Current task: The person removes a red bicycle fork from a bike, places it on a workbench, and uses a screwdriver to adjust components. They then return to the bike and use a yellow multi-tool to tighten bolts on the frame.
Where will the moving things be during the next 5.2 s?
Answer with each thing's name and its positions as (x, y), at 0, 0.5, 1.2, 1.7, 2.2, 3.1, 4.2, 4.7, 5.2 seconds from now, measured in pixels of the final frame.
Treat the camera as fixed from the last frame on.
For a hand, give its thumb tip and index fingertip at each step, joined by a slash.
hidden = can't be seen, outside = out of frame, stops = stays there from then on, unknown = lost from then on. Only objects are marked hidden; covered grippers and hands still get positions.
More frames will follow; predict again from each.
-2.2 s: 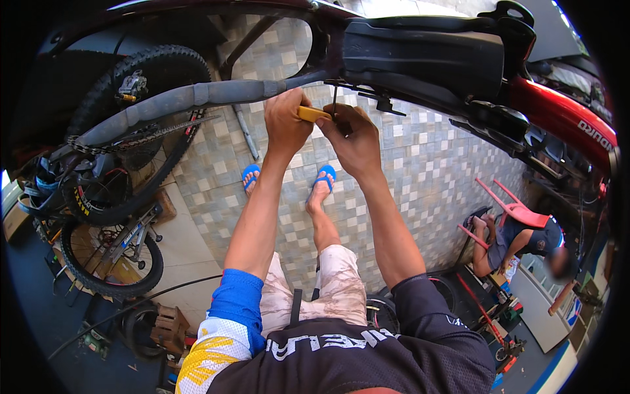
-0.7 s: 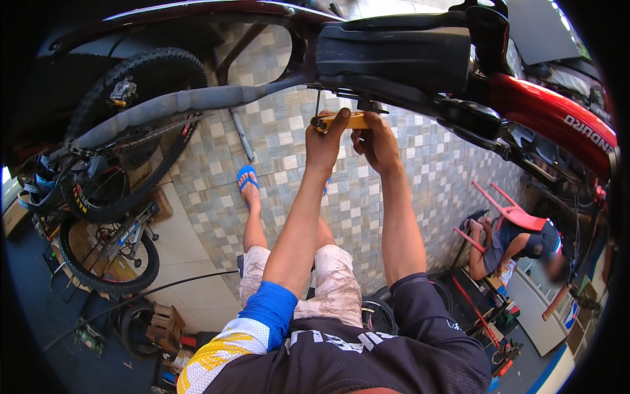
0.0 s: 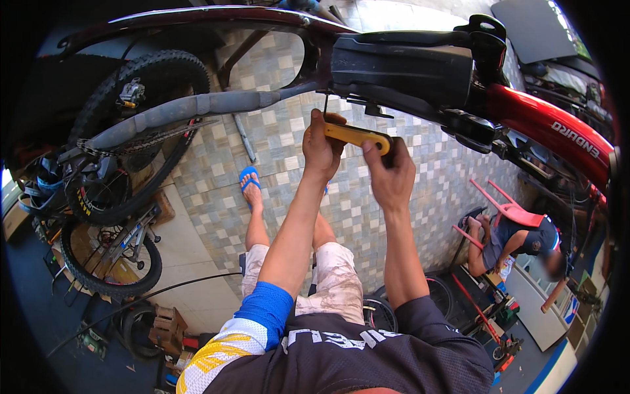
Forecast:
yellow folding hex key multi-tool: (356, 137) (290, 129) (309, 130) (290, 125) (328, 115) (330, 123) (305, 125) (296, 117) (334, 124)
left hand: (312, 111)/(338, 119) (282, 121)/(312, 106) (295, 114)/(287, 120) (259, 103)/(277, 111) (333, 103)/(342, 107) (340, 123)/(324, 124) (243, 129)/(264, 110) (268, 101)/(281, 100) (319, 113)/(331, 114)
right hand: (365, 143)/(375, 149) (282, 147)/(296, 134) (338, 118)/(330, 110) (302, 121)/(313, 118) (323, 133)/(322, 122) (328, 131)/(331, 121) (270, 137)/(266, 120) (314, 151)/(328, 122) (327, 133)/(330, 118)

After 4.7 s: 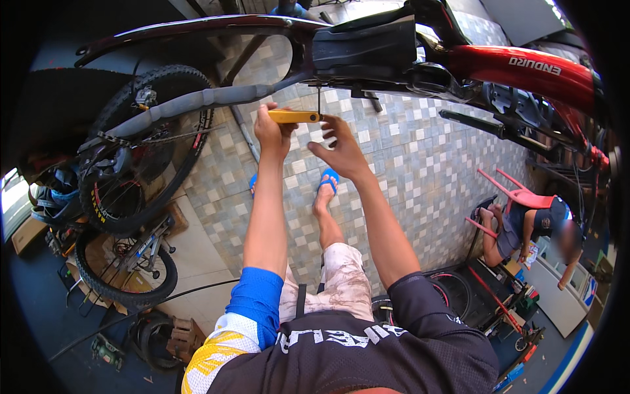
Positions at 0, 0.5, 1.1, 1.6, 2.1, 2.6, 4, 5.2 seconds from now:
yellow folding hex key multi-tool: (291, 116) (329, 119) (307, 136) (310, 119) (333, 128) (321, 147) (325, 143) (335, 155)
left hand: (264, 105)/(276, 103) (314, 111)/(325, 111) (319, 143)/(309, 115) (290, 108)/(300, 107) (305, 114)/(318, 114) (315, 95)/(321, 94) (313, 94)/(314, 89) (305, 110)/(306, 98)
right hand: (310, 144)/(320, 116) (322, 128)/(323, 114) (307, 141)/(312, 125) (317, 135)/(327, 115) (330, 138)/(341, 130) (328, 131)/(311, 132) (308, 143)/(311, 135) (328, 145)/(325, 141)

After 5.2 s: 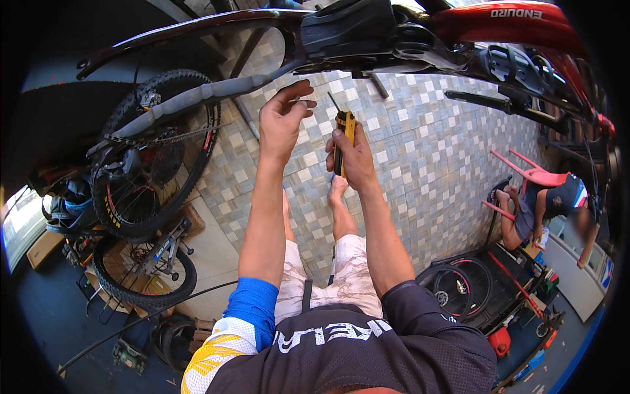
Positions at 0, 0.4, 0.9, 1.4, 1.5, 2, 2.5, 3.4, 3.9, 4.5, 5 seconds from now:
yellow folding hex key multi-tool: (344, 141) (339, 134) (338, 131) (338, 123) (341, 121) (337, 116) (339, 135) (345, 141) (338, 135) (338, 134) (349, 124)
left hand: (309, 97)/(309, 86) (332, 87)/(336, 86) (329, 80)/(332, 82) (319, 81)/(325, 78) (312, 79)/(323, 77) (310, 67)/(326, 67) (314, 73)/(328, 80) (319, 77)/(333, 74) (318, 71)/(333, 69) stops
right hand: (335, 131)/(333, 127) (333, 120)/(328, 123) (334, 115)/(322, 116) (325, 120)/(333, 112) (332, 118)/(336, 110) (326, 119)/(340, 116) (345, 111)/(326, 120) (344, 125)/(330, 123) (335, 119)/(336, 119) (343, 119)/(332, 121) (330, 113)/(342, 115)

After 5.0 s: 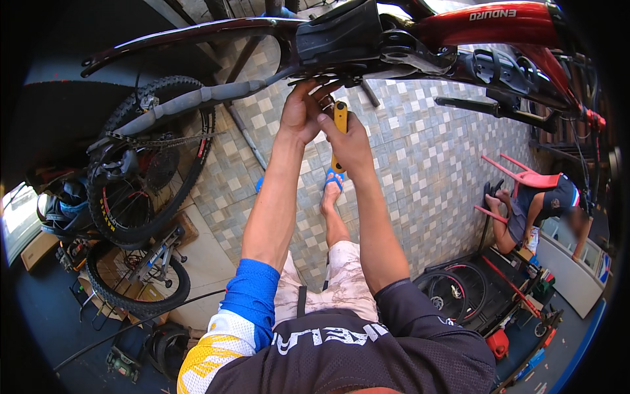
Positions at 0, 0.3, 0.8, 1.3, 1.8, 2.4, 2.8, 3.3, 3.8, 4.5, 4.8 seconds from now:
yellow folding hex key multi-tool: (340, 130) (336, 134) (328, 191) (316, 277) (316, 367) (269, 384) (247, 384) (263, 391) (259, 393) (272, 390) (290, 381)
black chain guide bracket: (331, 82) (327, 99) (241, 197) (280, 354) (328, 393) outside outside hidden hidden hidden hidden
left hand: (312, 79)/(323, 77) (305, 89)/(317, 89) (212, 177)/(243, 196) (258, 349)/(279, 350) outside/(326, 391) outside outside outside outside outside (250, 393)/(247, 392)
right hand: (321, 119)/(332, 121) (324, 141)/(338, 134) (325, 204)/(327, 183) (321, 285)/(313, 274) (323, 368)/(312, 364) (276, 386)/(267, 382) (253, 386)/(245, 382) (269, 393)/(264, 389) outside/(259, 392) (277, 392)/(272, 388) (298, 385)/(292, 379)

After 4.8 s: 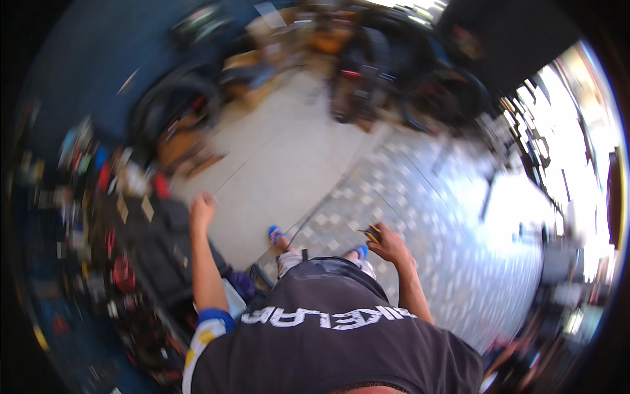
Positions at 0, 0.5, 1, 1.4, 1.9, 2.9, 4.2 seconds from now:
yellow folding hex key multi-tool: (374, 234) (460, 250) (485, 215) (507, 207) (525, 200) (524, 191) (524, 193)
left hand: (225, 198)/(220, 196) (450, 241)/(438, 244) (493, 201)/(489, 205) (515, 191)/(510, 195) (527, 187)/(526, 191) (527, 183)/(526, 188) (524, 182)/(524, 186)
right hand: (377, 246)/(384, 233) (456, 252)/(461, 249) (483, 218)/(484, 217) (506, 204)/(500, 207) (524, 199)/(523, 203) (523, 194)/(524, 194) (523, 192)/(524, 192)

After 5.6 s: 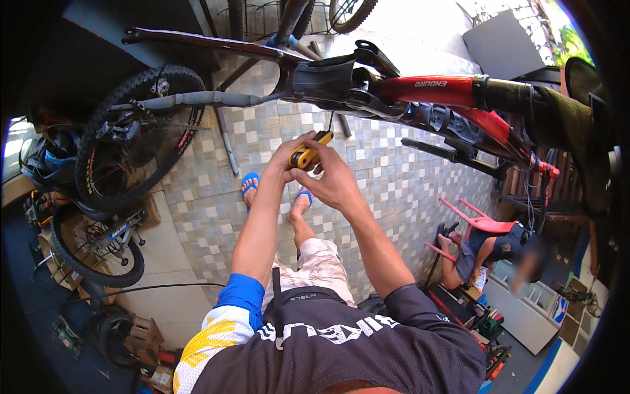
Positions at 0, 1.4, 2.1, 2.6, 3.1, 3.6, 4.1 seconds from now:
yellow folding hex key multi-tool: (310, 152) (322, 159) stops
left hand: (311, 132)/(320, 141) (307, 153)/(324, 159) (304, 153)/(320, 161) (330, 174)/(315, 161) (324, 167)/(319, 158) (318, 157)/(327, 160) (307, 154)/(326, 162)
right hand: (302, 166)/(316, 142) (319, 131)/(326, 138) (319, 133)/(323, 136) (318, 143)/(329, 147) (314, 139)/(326, 143) (324, 138)/(321, 139) (322, 141)/(324, 138)

